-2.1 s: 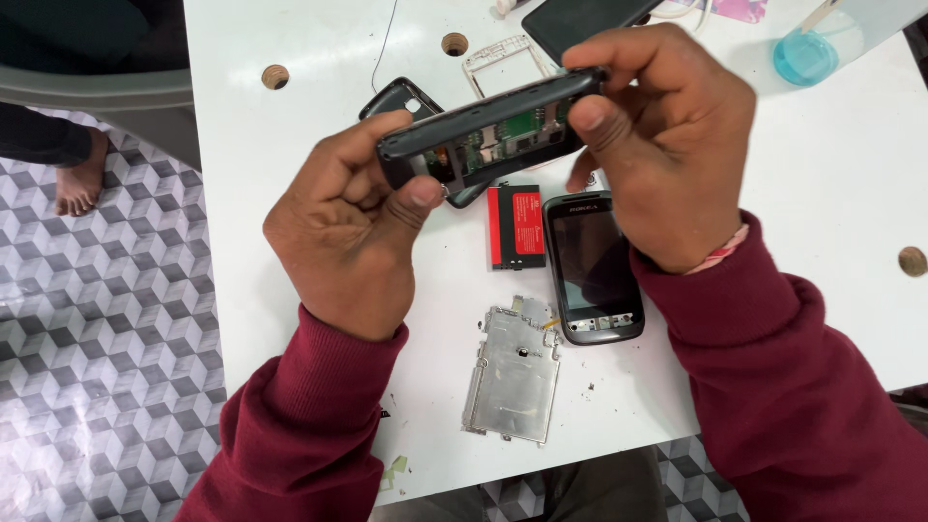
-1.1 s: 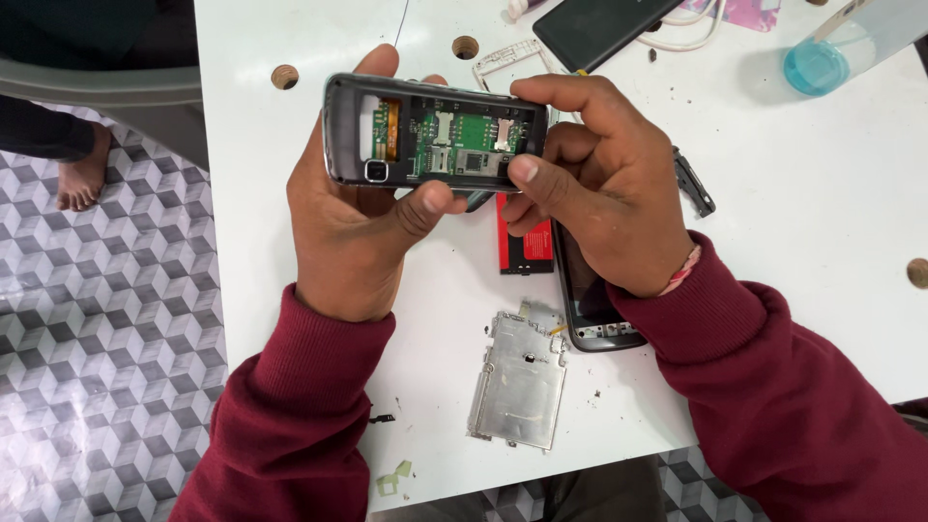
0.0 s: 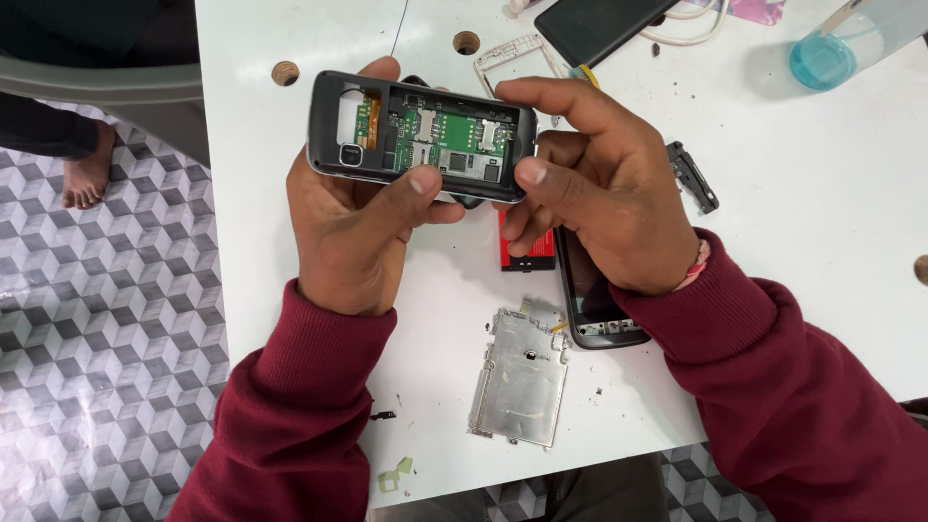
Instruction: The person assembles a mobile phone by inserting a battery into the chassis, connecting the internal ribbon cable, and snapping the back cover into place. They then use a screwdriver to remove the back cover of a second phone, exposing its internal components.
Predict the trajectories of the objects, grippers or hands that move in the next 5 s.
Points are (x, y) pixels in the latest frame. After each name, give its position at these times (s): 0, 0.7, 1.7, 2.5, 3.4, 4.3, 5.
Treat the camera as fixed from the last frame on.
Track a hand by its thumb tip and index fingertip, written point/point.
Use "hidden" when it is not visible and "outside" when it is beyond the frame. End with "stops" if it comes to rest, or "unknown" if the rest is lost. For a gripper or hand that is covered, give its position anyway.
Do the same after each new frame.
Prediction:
black phone chassis with exposed green circuit board: (420, 139) (440, 159) (480, 172) (443, 171) (430, 132) (443, 150) (461, 162)
left hand: (432, 170)/(391, 70) (464, 199)/(395, 87) (464, 197)/(448, 158) (415, 147)/(378, 97) (419, 141)/(346, 62) (428, 149)/(393, 98) (442, 173)/(420, 147)
right hand: (529, 165)/(509, 98) (520, 169)/(509, 140) (531, 160)/(525, 141) (516, 160)/(501, 121) (500, 207)/(499, 109) (486, 201)/(502, 160) (500, 202)/(523, 154)

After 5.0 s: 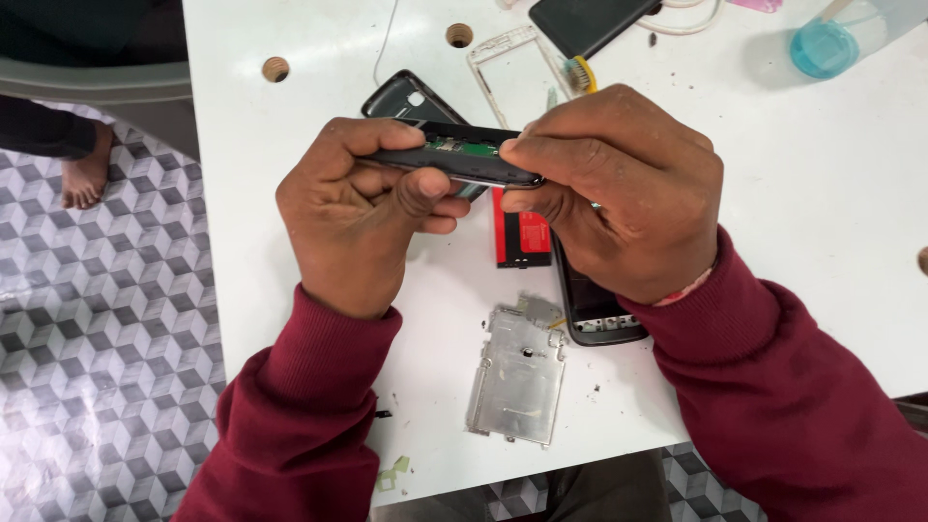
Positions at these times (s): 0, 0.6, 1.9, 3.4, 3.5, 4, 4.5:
black phone chassis with exposed green circuit board: (452, 157) (444, 142) (455, 157) (401, 172) (378, 170) (357, 172) (355, 175)
black phone back cover: (426, 125) (426, 125) (426, 125) (460, 133) (447, 133) (450, 129) (492, 112)
left hand: (435, 168)/(412, 142) (454, 178)/(423, 157) (459, 183)/(425, 165) (321, 120)/(396, 77) (280, 105)/(371, 53) (254, 113)/(376, 97) (355, 139)/(365, 128)
right hand: (493, 197)/(515, 148) (482, 191)/(508, 151) (481, 170)/(507, 140) (475, 196)/(492, 185) (479, 196)/(478, 157) (482, 209)/(500, 179) (501, 171)/(516, 159)

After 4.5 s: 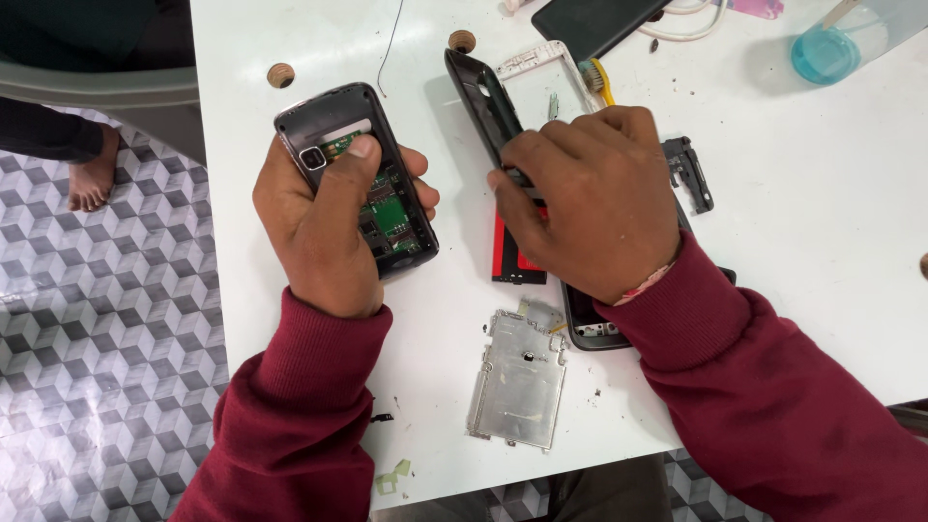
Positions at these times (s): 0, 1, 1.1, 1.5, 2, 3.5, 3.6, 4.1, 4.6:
black phone chassis with exposed green circuit board: (358, 181) (354, 181) (356, 180) (358, 168) (339, 175) (376, 238) (375, 238) (412, 213) (419, 181)
black phone back cover: (493, 119) (573, 78) (609, 61) (756, 29) (612, 105) (535, 139) (536, 139) (539, 141) (530, 151)
left hand: (358, 147)/(368, 136) (342, 125)/(367, 124) (349, 122)/(369, 125) (362, 121)/(340, 102) (311, 138)/(316, 109) (311, 179)/(366, 102) (313, 178)/(371, 126) (372, 151)/(373, 109) (399, 164)/(373, 124)
right hand: (502, 177)/(517, 166) (682, 71)/(649, 61) (740, 44)/(724, 61) (861, 13)/(815, 52) (696, 25)/(669, 46) (600, 89)/(594, 88) (599, 90)/(594, 87) (598, 87)/(591, 85) (589, 105)/(582, 99)

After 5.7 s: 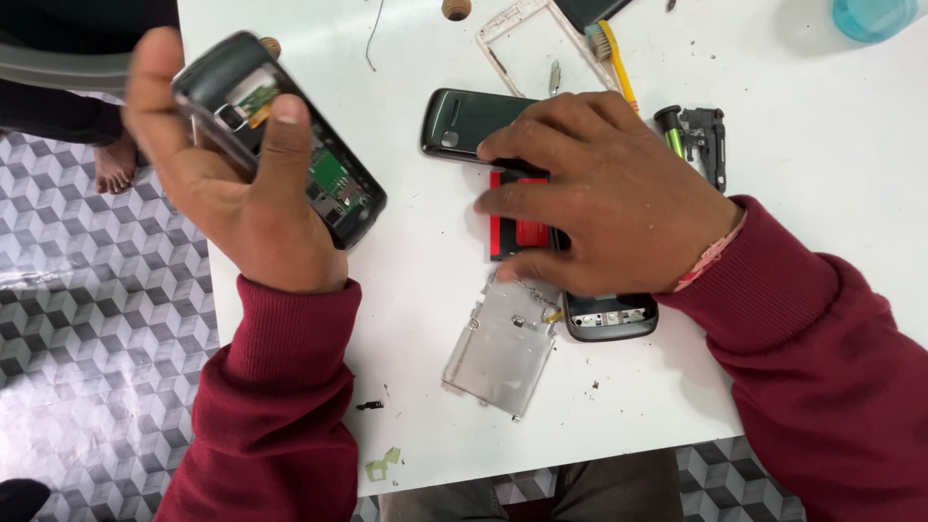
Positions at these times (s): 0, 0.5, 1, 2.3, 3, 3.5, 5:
black phone chassis with exposed green circuit board: (283, 141) (352, 141) (367, 159) (394, 165) (401, 150) (430, 167) (469, 184)
red and black phone battery: (519, 218) (519, 218) (522, 218) (525, 182) (514, 181) (519, 167) (470, 222)
silver metal shield plate: (503, 342) (506, 377) stops
left hand: (251, 100)/(228, 71) (325, 124)/(326, 53) (377, 135)/(382, 62) (333, 101)/(425, 83) (413, 203)/(260, 31) (452, 218)/(362, 10) (461, 227)/(426, 44)
right hand: (505, 282)/(490, 210) (567, 231)/(485, 196) (555, 271)/(487, 200) (560, 199)/(514, 184) (518, 190)/(502, 141) (521, 178)/(524, 112) (479, 234)/(464, 175)

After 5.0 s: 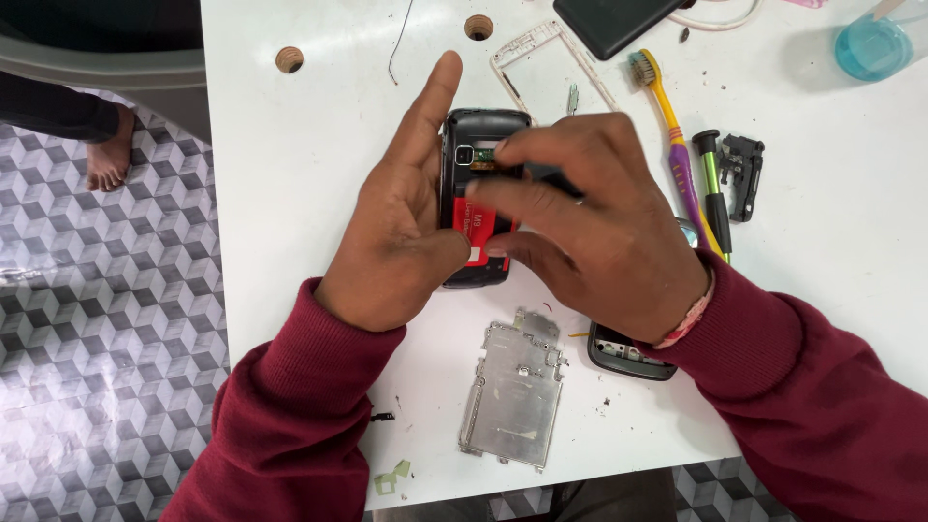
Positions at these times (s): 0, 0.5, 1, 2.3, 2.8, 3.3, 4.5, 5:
black phone chassis with exposed green circuit board: (481, 197) (494, 199) (505, 200) (493, 189) (500, 189) (509, 197) (463, 162) (478, 175)
red and black phone battery: (483, 235) (494, 240) (495, 232) (506, 228) (511, 229) (522, 236) (490, 201) (494, 211)
left hand: (472, 240)/(445, 61) (500, 234)/(491, 113) (526, 237)/(525, 128) (505, 202)/(482, 106) (507, 206)/(481, 112) (531, 227)/(496, 111) (468, 185)/(432, 103) (470, 186)/(451, 116)
right hand: (489, 247)/(480, 190) (520, 224)/(528, 123) (528, 231)/(549, 149) (534, 196)/(522, 114) (523, 203)/(518, 114) (534, 211)/(544, 138) (478, 230)/(497, 156) (481, 212)/(508, 173)

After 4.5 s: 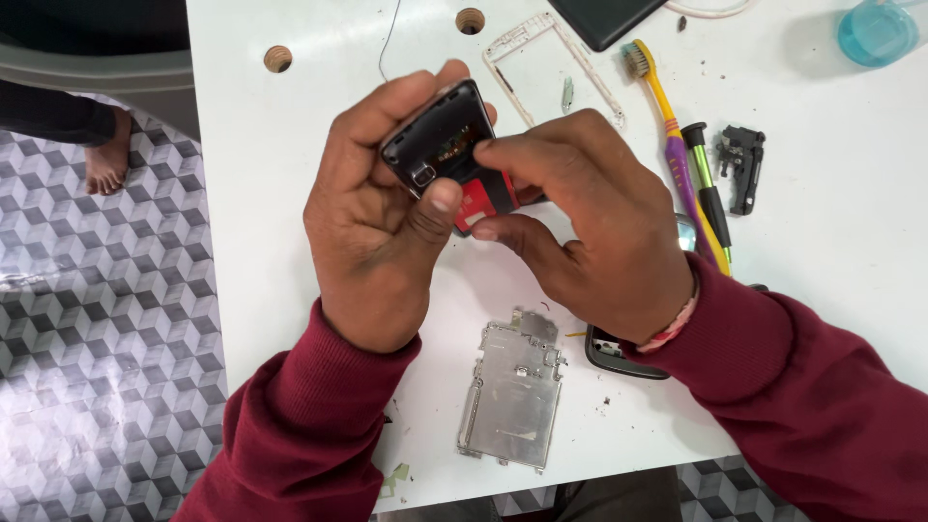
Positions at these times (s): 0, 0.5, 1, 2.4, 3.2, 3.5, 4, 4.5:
black phone chassis with exposed green circuit board: (454, 160) (471, 172) (457, 167) (460, 175) (470, 181) (473, 177) (482, 183) (490, 178)
red and black phone battery: (483, 199) (488, 210) (489, 199) (511, 214) (490, 223) (491, 221) (493, 221) (496, 214)
left hand: (459, 184)/(420, 98) (462, 184)/(441, 111) (461, 183)/(402, 109) (446, 169)/(429, 79) (460, 192)/(436, 77) (474, 199)/(436, 82) (476, 196)/(446, 79) (500, 204)/(457, 90)
right hand: (472, 229)/(489, 152) (475, 210)/(501, 169) (462, 267)/(483, 134) (519, 237)/(541, 186) (493, 232)/(515, 186) (490, 225)/(516, 183) (494, 209)/(518, 167) (505, 220)/(535, 107)

